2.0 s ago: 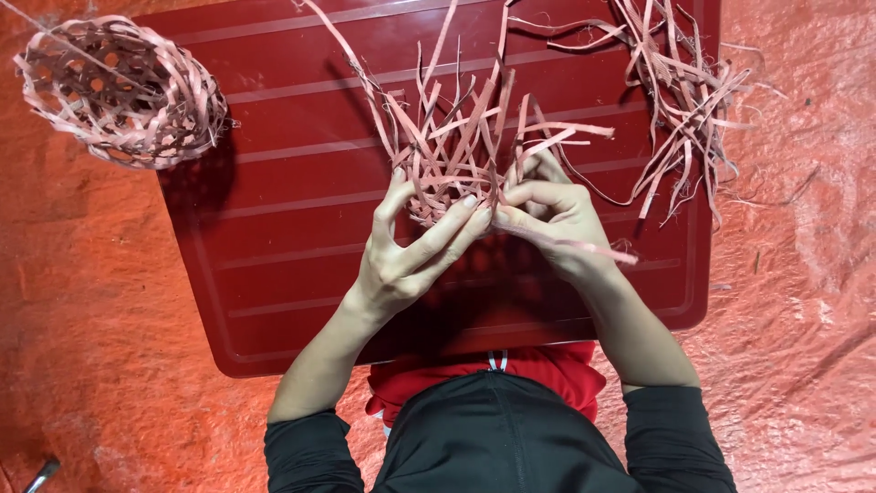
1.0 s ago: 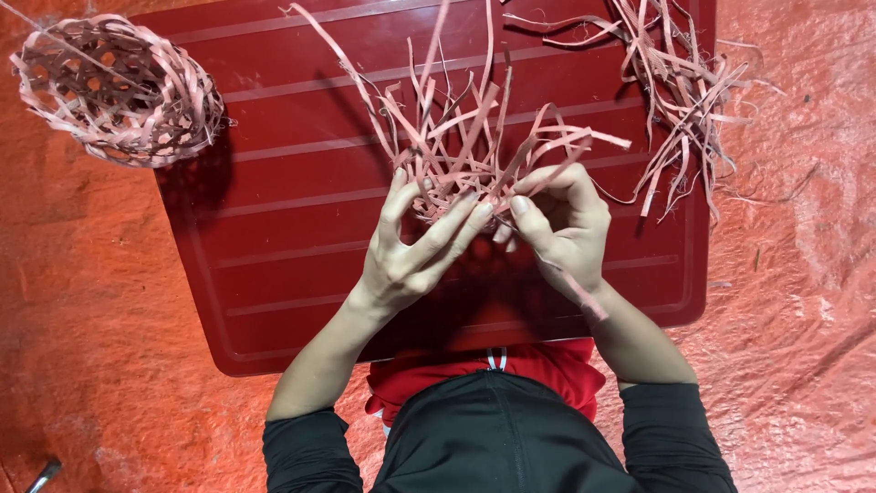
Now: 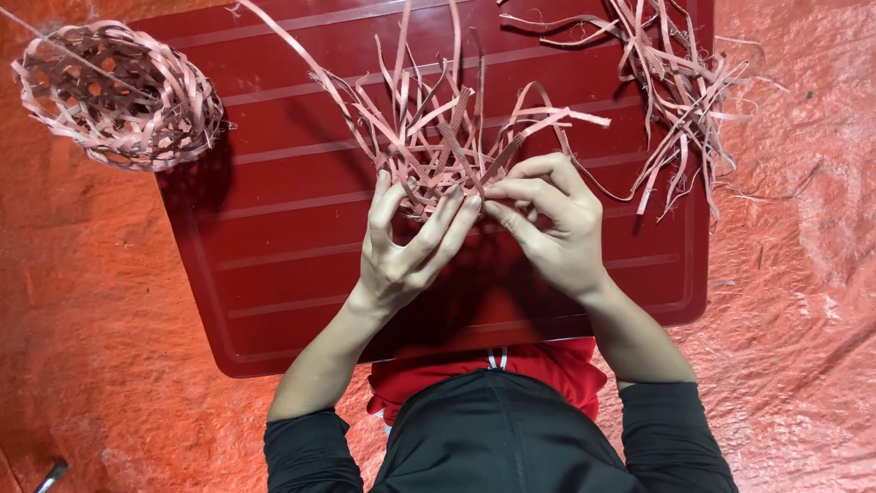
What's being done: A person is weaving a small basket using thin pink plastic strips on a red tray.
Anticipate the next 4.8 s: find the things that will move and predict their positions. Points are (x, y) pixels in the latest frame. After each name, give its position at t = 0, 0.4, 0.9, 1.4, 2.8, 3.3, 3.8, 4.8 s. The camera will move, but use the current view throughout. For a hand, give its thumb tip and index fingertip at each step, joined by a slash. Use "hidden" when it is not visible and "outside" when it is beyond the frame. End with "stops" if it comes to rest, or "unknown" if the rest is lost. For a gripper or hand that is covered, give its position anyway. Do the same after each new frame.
left hand: (454, 216)/(482, 200) (455, 223)/(478, 198) (458, 226)/(468, 198) (459, 229)/(468, 212) (460, 250)/(457, 243) (467, 257)/(494, 236) (454, 218)/(450, 199) (430, 214)/(420, 203)
right hand: (486, 199)/(487, 188) (482, 200)/(485, 188) (473, 212)/(476, 207) (474, 222)/(464, 225) (480, 227)/(478, 228) (478, 225)/(483, 217) (481, 214)/(481, 209) (520, 233)/(548, 220)

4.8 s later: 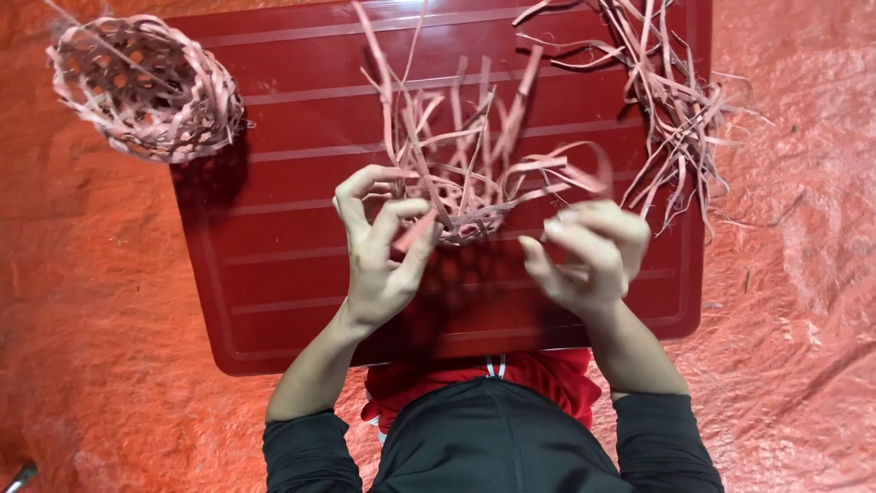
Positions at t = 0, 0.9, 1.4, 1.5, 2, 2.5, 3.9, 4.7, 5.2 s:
left hand: (441, 218)/(432, 207) (477, 250)/(452, 213) (460, 228)/(453, 201) (459, 226)/(454, 201) (467, 222)/(456, 192) (459, 224)/(432, 184) (476, 240)/(462, 212) (468, 226)/(491, 222) (468, 238)/(475, 229)
right hand: (526, 238)/(554, 227) (494, 218)/(495, 199) (498, 202)/(497, 194) (497, 201)/(492, 196) (497, 203)/(498, 195) (506, 198)/(510, 188) (482, 223)/(485, 214) (481, 227)/(497, 219) (481, 221)/(498, 210)

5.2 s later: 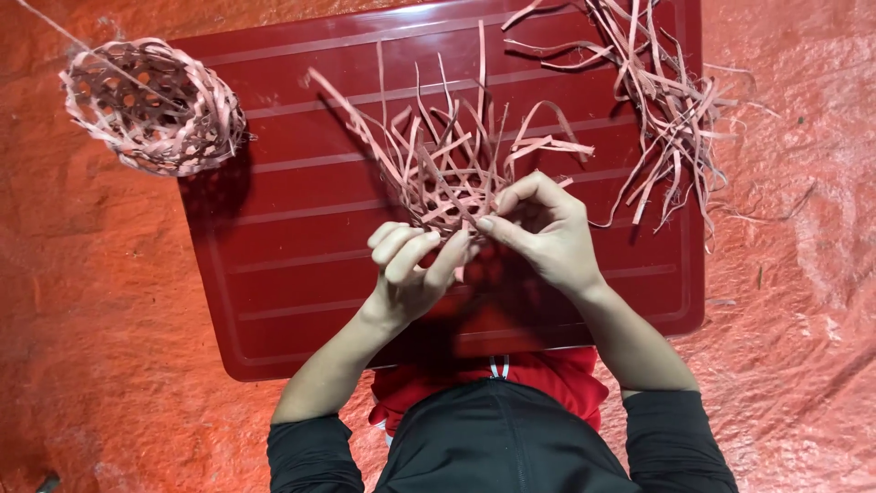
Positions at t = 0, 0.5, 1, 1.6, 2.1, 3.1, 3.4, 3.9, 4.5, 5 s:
left hand: (464, 241)/(471, 232) (475, 233)/(491, 212) (455, 219)/(469, 200) (453, 229)/(471, 215) (449, 231)/(479, 218) (460, 234)/(472, 216) (470, 227)/(469, 209) (468, 223)/(465, 200) (468, 225)/(467, 199) (465, 226)/(480, 214)
right hand: (478, 224)/(494, 213) (494, 212)/(513, 203) (495, 211)/(507, 199) (529, 200)/(515, 185) (497, 243)/(495, 198) (517, 221)/(513, 219) (511, 213)/(506, 215) (528, 204)/(524, 190) (543, 198)/(545, 200) (495, 206)/(495, 198)

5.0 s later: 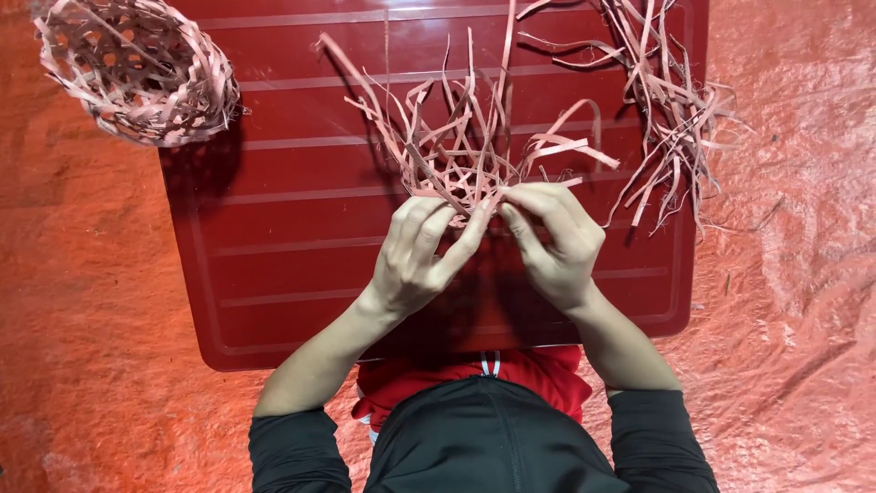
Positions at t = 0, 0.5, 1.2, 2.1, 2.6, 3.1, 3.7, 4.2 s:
partly woven pink basket with loose strip ends: (456, 182) (449, 188) (453, 195) (443, 200) (445, 201) (433, 200) (442, 195) (441, 190)
left hand: (473, 220)/(488, 208) (478, 232)/(466, 188) (474, 233)/(435, 209) (458, 228)/(450, 222) (469, 238)/(468, 231) (456, 225)/(459, 210) (422, 211)/(412, 189) (455, 253)/(437, 274)
right hand: (503, 200)/(505, 192) (496, 202)/(494, 199) (517, 197)/(515, 198) (495, 213)/(492, 214) (492, 212)/(491, 197) (479, 226)/(475, 209) (507, 197)/(519, 165) (497, 199)/(496, 199)

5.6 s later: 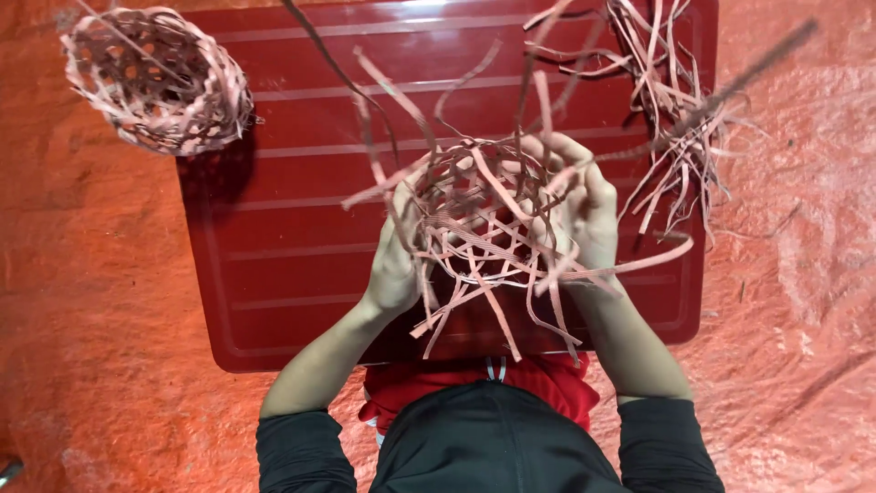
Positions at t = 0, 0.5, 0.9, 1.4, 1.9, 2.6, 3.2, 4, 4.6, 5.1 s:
partly woven pink basket with loose strip ends: (482, 216) (493, 218) (507, 217) (495, 212) (497, 207) (500, 233) (499, 245) (495, 271) (492, 252) (496, 250)
left hand: (393, 202)/(409, 154) (426, 205)/(444, 153) (422, 203)/(433, 158) (429, 185)/(447, 159) (436, 185)/(453, 150) (432, 176)/(464, 171) (445, 204)/(462, 195) (467, 221)/(474, 208) (443, 209)/(459, 178) (445, 212)/(468, 186)
right hand: (594, 163)/(548, 134) (570, 174)/(537, 151) (568, 174)/(530, 135) (570, 158)/(539, 148) (557, 177)/(531, 142) (541, 187)/(509, 157) (539, 204)/(511, 180) (518, 201)/(491, 179) (565, 201)/(526, 171) (551, 199)/(526, 179)

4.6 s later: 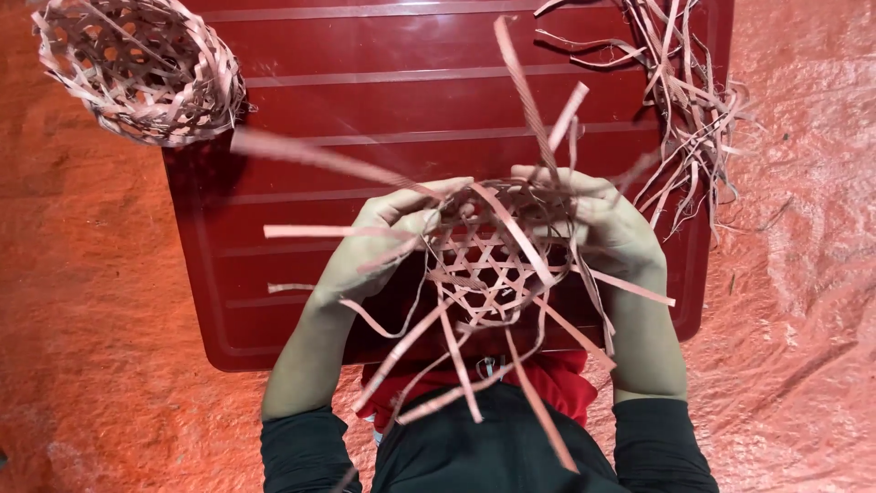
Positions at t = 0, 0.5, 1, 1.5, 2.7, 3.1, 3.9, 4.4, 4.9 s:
partly woven pink basket with loose strip ends: (495, 253) (499, 251) (493, 270) (489, 275) (493, 274) (486, 214) (498, 224) (509, 263) (498, 266)
left hand: (445, 210)/(463, 177) (448, 213)/(472, 186) (454, 219)/(476, 194) (457, 221)/(473, 212) (472, 235)/(499, 214) (434, 186)/(455, 151) (443, 188)/(459, 158) (427, 197)/(466, 154) (470, 231)/(484, 204)
right hand: (572, 201)/(530, 168) (556, 198)/(530, 176) (526, 213)/(502, 192) (521, 218)/(497, 196) (540, 162)/(532, 144) (534, 149)/(507, 128) (562, 184)/(547, 163) (532, 203)/(505, 190) (523, 219)/(502, 209)

